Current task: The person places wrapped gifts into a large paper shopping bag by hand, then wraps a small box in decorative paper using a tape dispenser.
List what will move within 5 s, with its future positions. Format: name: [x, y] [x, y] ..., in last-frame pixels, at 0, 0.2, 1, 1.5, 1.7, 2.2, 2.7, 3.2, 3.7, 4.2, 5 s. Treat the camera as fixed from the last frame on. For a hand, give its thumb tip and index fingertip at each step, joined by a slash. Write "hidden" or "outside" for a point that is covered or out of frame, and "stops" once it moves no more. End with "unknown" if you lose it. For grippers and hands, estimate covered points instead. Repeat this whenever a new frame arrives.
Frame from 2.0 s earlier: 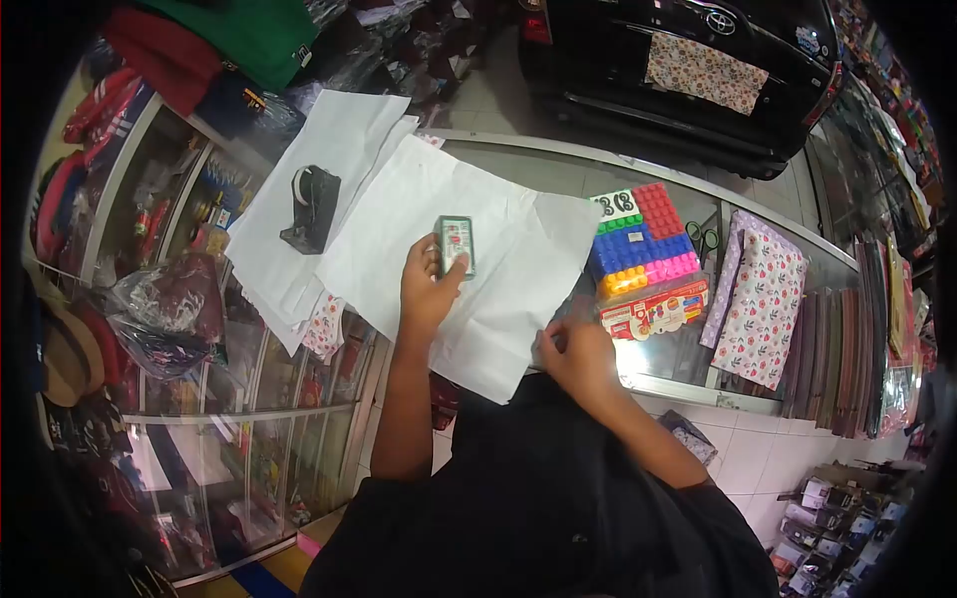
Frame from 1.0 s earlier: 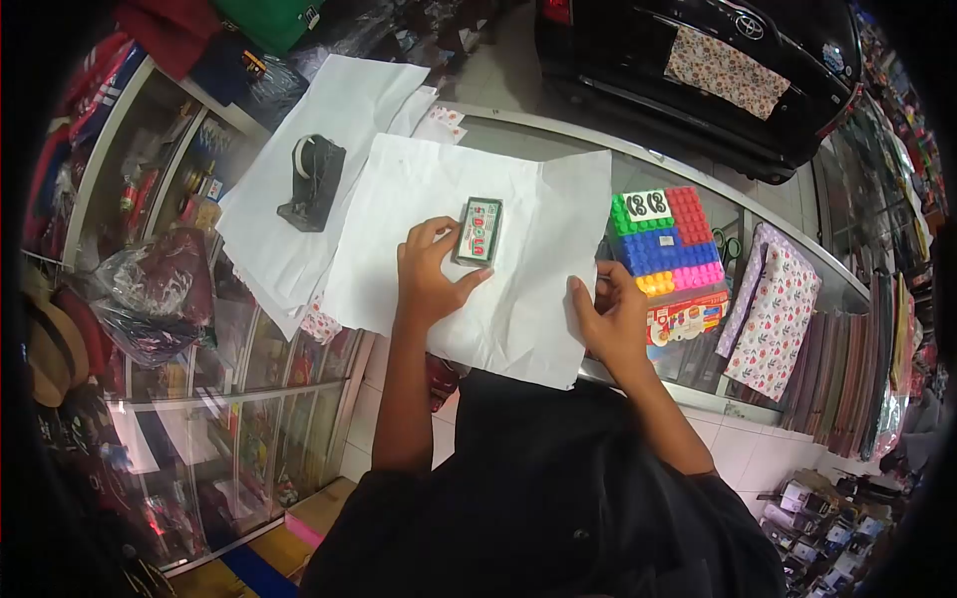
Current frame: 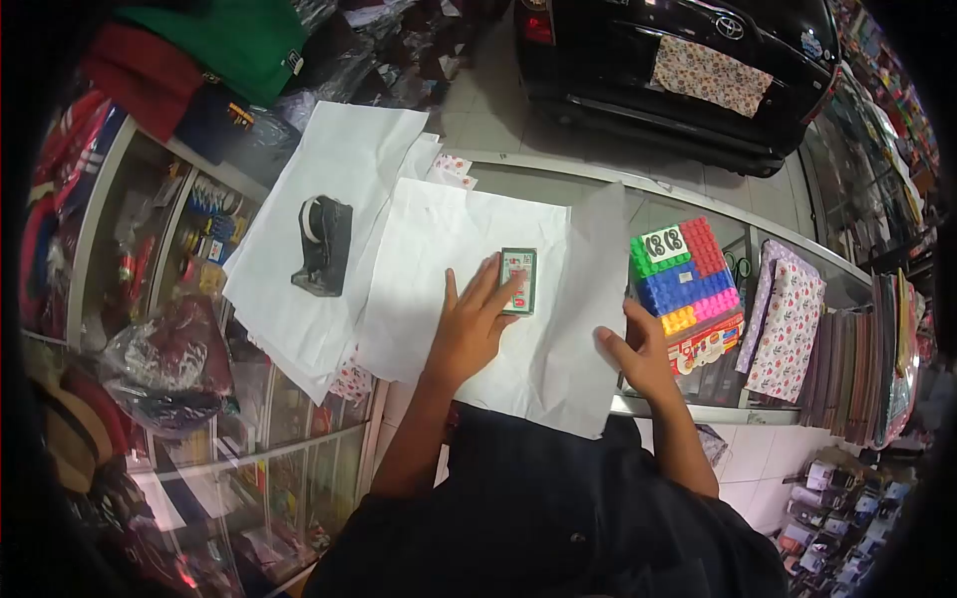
purple floral wrapping paper sheet with white back: [501, 299] [500, 300] [485, 302] [454, 296] [452, 296] [452, 298] [456, 295] [448, 299] [452, 297] [467, 278] [518, 275]
left hand: [509, 316]/[519, 272] [504, 320]/[522, 280] [498, 339]/[493, 293] [487, 336]/[498, 301] [487, 341]/[501, 306] [440, 318]/[444, 282] [468, 337]/[457, 301] [473, 336]/[467, 297] [538, 324]/[503, 289] [528, 334]/[512, 290] [494, 353]/[498, 296]
right hand: [600, 332]/[600, 303] [603, 312]/[594, 326] [588, 318]/[571, 298] [523, 330]/[520, 290] [506, 336]/[508, 291] [497, 331]/[502, 288] [510, 317]/[504, 289] [536, 312]/[510, 273] [560, 316]/[556, 242] [637, 292]/[650, 261] [538, 354]/[543, 306]

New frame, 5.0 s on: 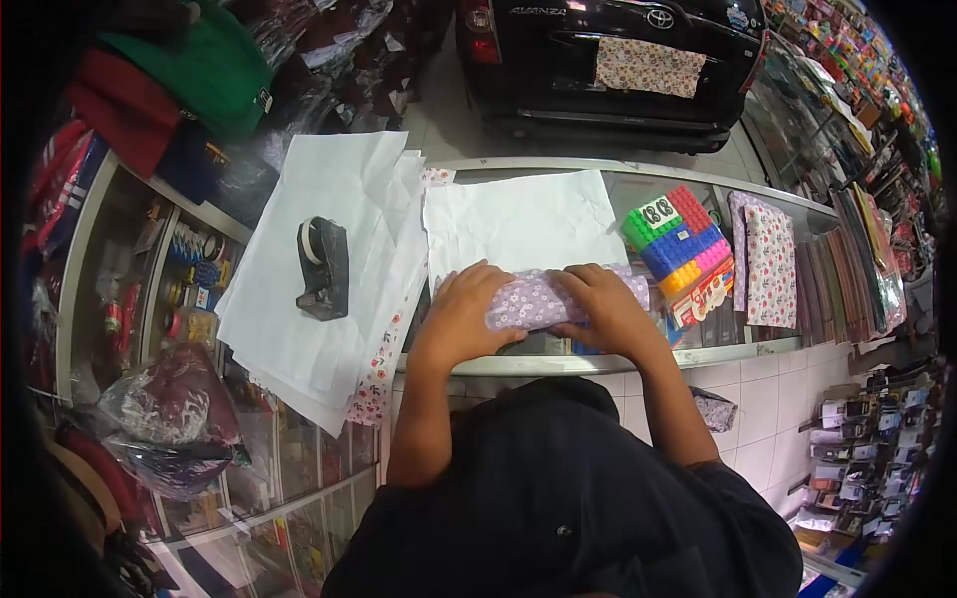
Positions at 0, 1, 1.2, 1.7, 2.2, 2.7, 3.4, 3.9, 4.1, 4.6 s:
left hand: [519, 336]/[512, 280] [541, 332]/[537, 285] [535, 327]/[527, 271] [546, 337]/[548, 297] [534, 326]/[537, 285] [533, 327]/[522, 283] [505, 326]/[486, 272] [535, 326]/[531, 274] [530, 333]/[528, 278] [519, 313]/[503, 260]
right hand: [560, 328]/[556, 280] [605, 312]/[611, 273] [598, 296]/[619, 254] [607, 286]/[634, 243] [560, 322]/[547, 283] [563, 318]/[549, 282] [561, 319]/[551, 281] [576, 317]/[572, 263] [571, 318]/[566, 267] [569, 317]/[569, 275]

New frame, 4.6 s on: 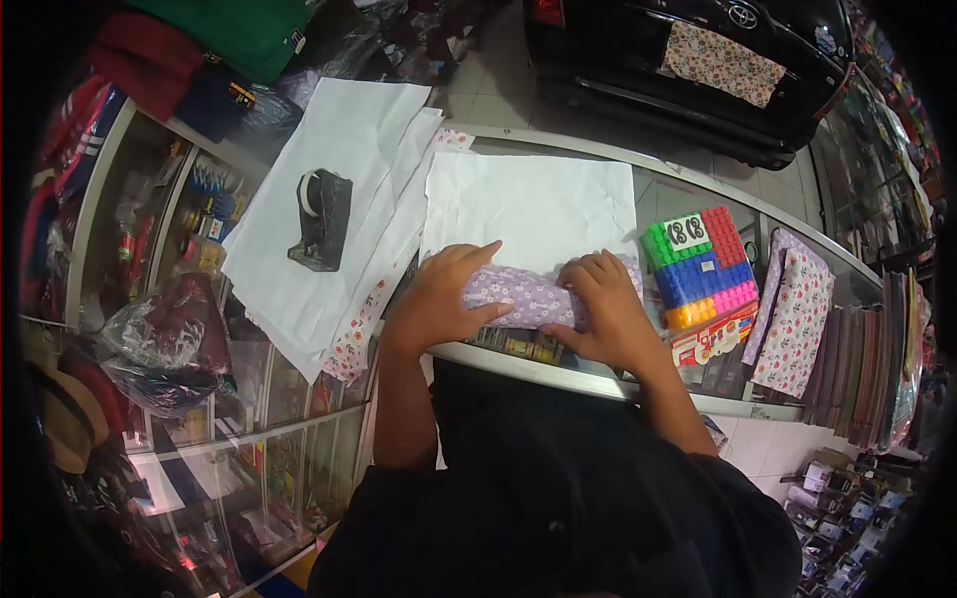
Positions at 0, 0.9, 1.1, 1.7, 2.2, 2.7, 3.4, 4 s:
left hand: [501, 309]/[497, 249] [518, 334]/[525, 287] [519, 332]/[524, 286] [488, 332]/[496, 284] [455, 332]/[460, 287] [420, 298]/[411, 288] [415, 289]/[378, 257] [508, 337]/[510, 280]
right hand: [552, 328]/[562, 282] [569, 330]/[575, 282] [574, 328]/[581, 286] [554, 330]/[546, 286] stops

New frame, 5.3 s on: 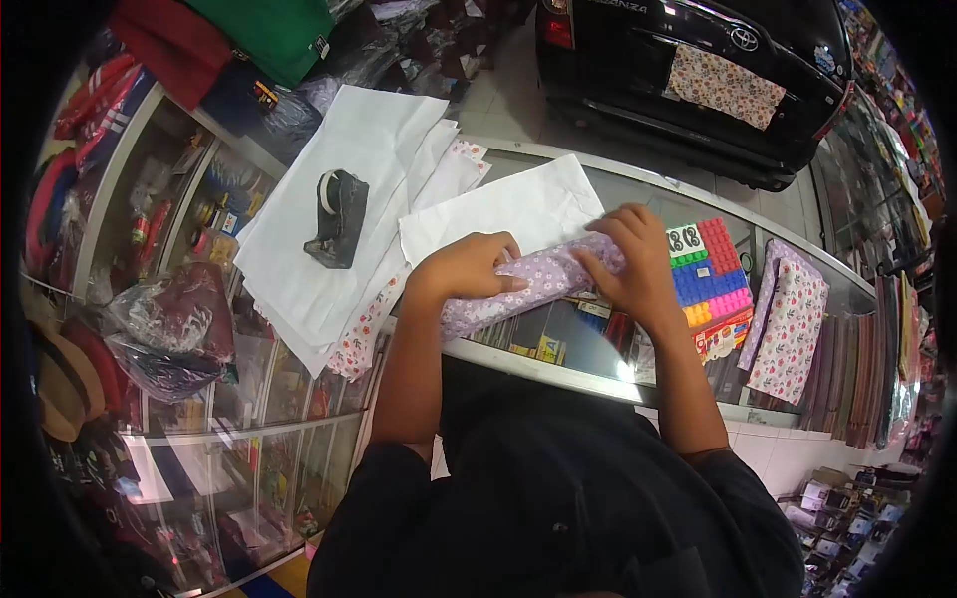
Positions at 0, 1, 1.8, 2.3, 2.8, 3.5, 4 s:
purple floral wrapping paper sheet with white back: [516, 247] [528, 266] [503, 296] [533, 298] [534, 294] [535, 291] [538, 287]
left hand: [518, 286]/[511, 259] [519, 350]/[520, 300] [545, 327]/[512, 279] [539, 298]/[544, 272] [550, 289]/[543, 258] [543, 293]/[530, 255] [563, 331]/[550, 268]
right hand: [580, 254]/[593, 231] [567, 329]/[556, 294] [570, 272]/[600, 263] [566, 289]/[595, 254] [575, 261]/[591, 249] [571, 289]/[604, 235] [573, 280]/[620, 229]

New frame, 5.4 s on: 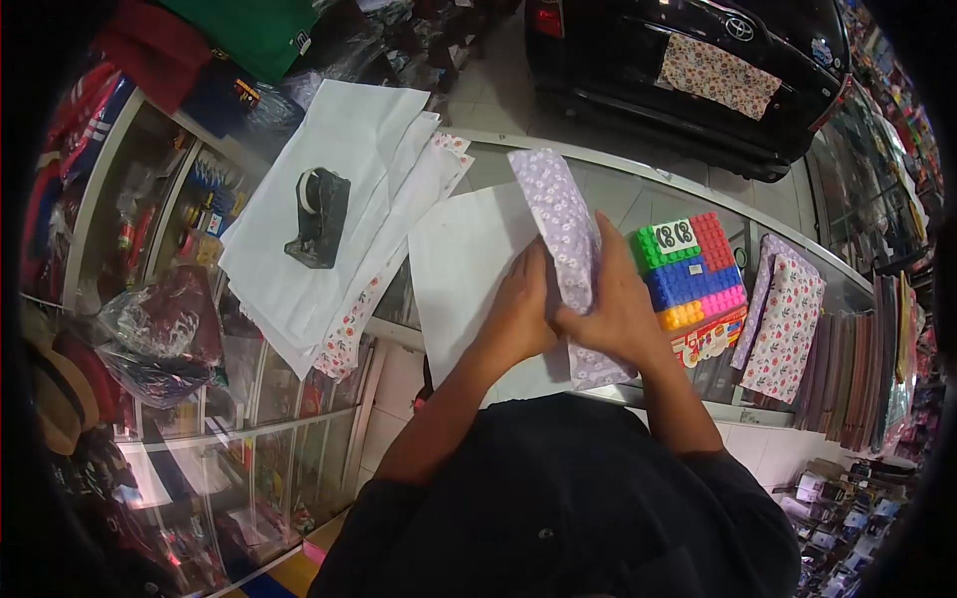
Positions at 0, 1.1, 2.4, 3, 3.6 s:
purple floral wrapping paper sheet with white back: [526, 284] [521, 283] [516, 243] stops
left hand: [560, 308]/[552, 232] [551, 275]/[554, 252] [565, 296]/[540, 234] [551, 269]/[544, 257] [545, 271]/[533, 277]
right hand: [561, 307]/[605, 216] [561, 282]/[570, 256] [568, 260]/[597, 228] [566, 280]/[560, 230] [556, 272]/[554, 239]

